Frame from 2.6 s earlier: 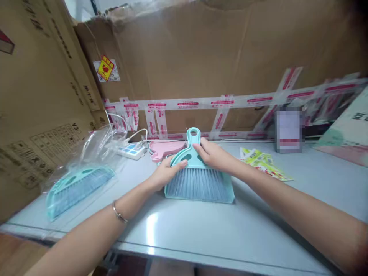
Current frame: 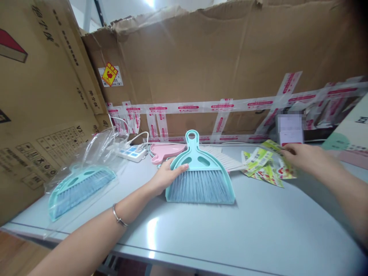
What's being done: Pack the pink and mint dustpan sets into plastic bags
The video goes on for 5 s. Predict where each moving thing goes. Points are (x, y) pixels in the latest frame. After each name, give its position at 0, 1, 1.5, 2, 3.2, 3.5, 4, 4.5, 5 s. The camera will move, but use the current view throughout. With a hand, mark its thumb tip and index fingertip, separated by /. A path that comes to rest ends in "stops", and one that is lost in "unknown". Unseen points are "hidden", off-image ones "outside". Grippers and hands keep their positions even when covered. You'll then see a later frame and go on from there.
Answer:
mint dustpan and brush set: (199, 174) (195, 167) (194, 166) (197, 166) (214, 161) (211, 165) (207, 172) (202, 184) (204, 180)
green and yellow label card: (279, 158) (211, 170) (203, 174) (205, 174) (223, 166) (219, 169) (222, 180) (210, 183) (210, 183)
clear plastic bag: hidden hidden hidden hidden (97, 151) (97, 153) (150, 136) (172, 138) (182, 143)
left hand: (189, 165)/(188, 161) (187, 160)/(186, 158) (185, 157)/(182, 157) (195, 173)/(190, 161) (146, 135)/(143, 129) (90, 155)/(87, 154) (157, 144)/(161, 147) (181, 155)/(184, 155) (195, 164)/(197, 163)
right hand: (279, 155)/(279, 157) (211, 168)/(215, 168) (206, 173)/(209, 186) (207, 173)/(209, 185) (216, 164)/(219, 156) (212, 166)/(216, 159) (214, 170)/(211, 158) (207, 178)/(203, 174) (207, 177)/(204, 173)

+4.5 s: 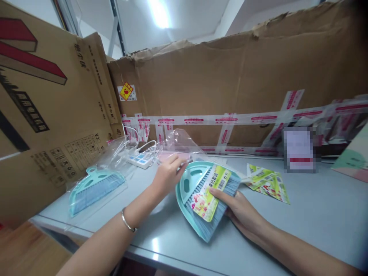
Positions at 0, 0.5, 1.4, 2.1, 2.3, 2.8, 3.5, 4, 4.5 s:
mint dustpan and brush set: (204, 193) (206, 189) (216, 171) (213, 171) (210, 169) (207, 165) (209, 163) (209, 161) (209, 159)
green and yellow label card: (211, 192) (211, 191) (226, 179) (220, 179) (214, 177) (210, 172) (209, 165) (210, 163) (212, 164)
clear plastic bag: (178, 149) (187, 154) (201, 149) (207, 158) (206, 159) (203, 160) (209, 168) stops
left hand: (186, 164)/(189, 164) (198, 173)/(201, 173) (181, 154)/(183, 152) (207, 185)/(199, 168) (200, 181)/(195, 166) (192, 175)/(191, 165) (200, 176)/(194, 164) (199, 172)/(190, 163) (200, 180)/(196, 162)
right hand: (209, 187)/(206, 184) (208, 186)/(207, 182) (221, 176)/(224, 168) (226, 172)/(224, 170) (227, 173)/(225, 172) (230, 176)/(226, 168) (225, 171)/(231, 184) (225, 175)/(226, 172) (227, 175)/(226, 173)

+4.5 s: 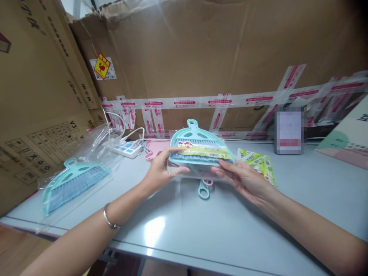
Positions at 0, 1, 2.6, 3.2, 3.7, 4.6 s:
mint dustpan and brush set: (198, 146) (195, 147) (365, 192) stops
green and yellow label card: (201, 151) (197, 160) outside stops
clear plastic bag: (199, 153) (195, 148) outside stops
pink dustpan: (156, 149) (156, 149) (158, 145) (205, 168) (192, 160) (190, 170)
pink brush with white bristles: (209, 173) (209, 173) (209, 173) (209, 173) (209, 173) (248, 140)
left hand: (188, 170)/(184, 150) (181, 158)/(167, 142) (143, 140)/(151, 139) (174, 181)/(182, 184) (180, 157)/(180, 146) (176, 157)/(178, 150)

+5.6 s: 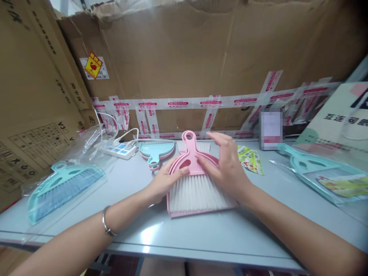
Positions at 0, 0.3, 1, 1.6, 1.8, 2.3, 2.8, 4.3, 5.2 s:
pink dustpan: (198, 182) (206, 199) (205, 198) (203, 196) (191, 173) (187, 171) (187, 170) (189, 167) (188, 164)
pink brush with white bristles: (197, 178) (205, 193) (203, 192) (202, 190) (190, 167) (185, 165) (186, 164) (187, 162) (186, 159)
green and yellow label card: (249, 159) (249, 159) (249, 159) (249, 159) (249, 159) (245, 160) (246, 162) (185, 169) (186, 169)
left hand: (191, 167)/(189, 156) (195, 175)/(198, 166) (194, 172)/(199, 166) (192, 170)/(193, 163) (178, 155)/(179, 150) (175, 154)/(176, 150) (175, 153)/(176, 148) (184, 168)/(178, 150) (182, 165)/(176, 147)
right hand: (201, 155)/(206, 134) (197, 152)/(193, 153) (199, 151)/(196, 155) (202, 148)/(202, 153) (238, 139)/(243, 142) (246, 149)/(253, 152) (241, 150)/(250, 154) (198, 163)/(204, 159) (204, 155)/(216, 142)

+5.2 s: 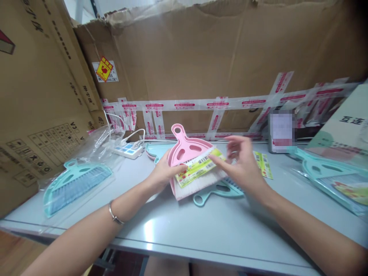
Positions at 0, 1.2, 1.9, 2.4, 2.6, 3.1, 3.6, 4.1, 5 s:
pink dustpan: (195, 165) (226, 144) (221, 156) (209, 170) (208, 167) (197, 181) (207, 163) (209, 156) (200, 160)
pink brush with white bristles: (194, 159) (223, 141) (218, 154) (206, 167) (206, 164) (196, 177) (205, 160) (208, 153) (199, 157)
green and yellow label card: (200, 167) (231, 143) (226, 153) (215, 165) (215, 162) (200, 186) (211, 167) (214, 160) (204, 169)
clear plastic bag: hidden (164, 127) (168, 155) (180, 136) (183, 131) (183, 146) (191, 144) (202, 143) (198, 154)
left hand: (189, 165)/(183, 148) (145, 144)/(156, 145) (173, 157)/(169, 156) (170, 149)/(170, 152) (175, 155)/(177, 154) (184, 160)/(187, 161) (189, 165)/(190, 166) (180, 149)/(187, 152) (191, 169)/(185, 156)
right hand: (212, 156)/(224, 143) (230, 144)/(233, 136) (226, 151)/(224, 142) (215, 161)/(211, 153) (216, 160)/(214, 154) (203, 176)/(199, 165) (213, 167)/(211, 157) (217, 162)/(218, 152) (219, 157)/(218, 152)

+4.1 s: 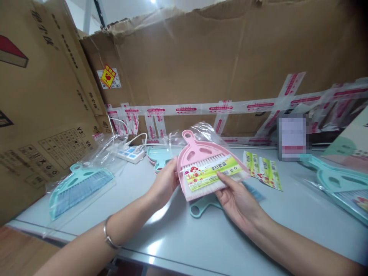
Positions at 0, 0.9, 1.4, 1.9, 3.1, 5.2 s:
pink dustpan: (208, 166) (198, 170) (207, 208) (206, 207) (201, 215) hidden
pink brush with white bristles: (206, 162) (197, 166) (206, 202) (205, 201) (200, 208) hidden
green and yellow label card: (212, 172) (200, 181) (204, 208) (208, 213) (203, 228) hidden
clear plastic bag: (201, 151) (196, 163) (207, 204) (208, 205) (203, 217) hidden
left hand: (177, 157)/(186, 160) (187, 180)/(183, 164) (183, 203)/(175, 185) (183, 239)/(177, 191) (173, 265)/(184, 252) (160, 174)/(161, 166)
right hand: (216, 172)/(218, 160) (218, 167)/(218, 160) (222, 201)/(223, 189) (251, 247)/(242, 196) outside/(242, 266) unknown

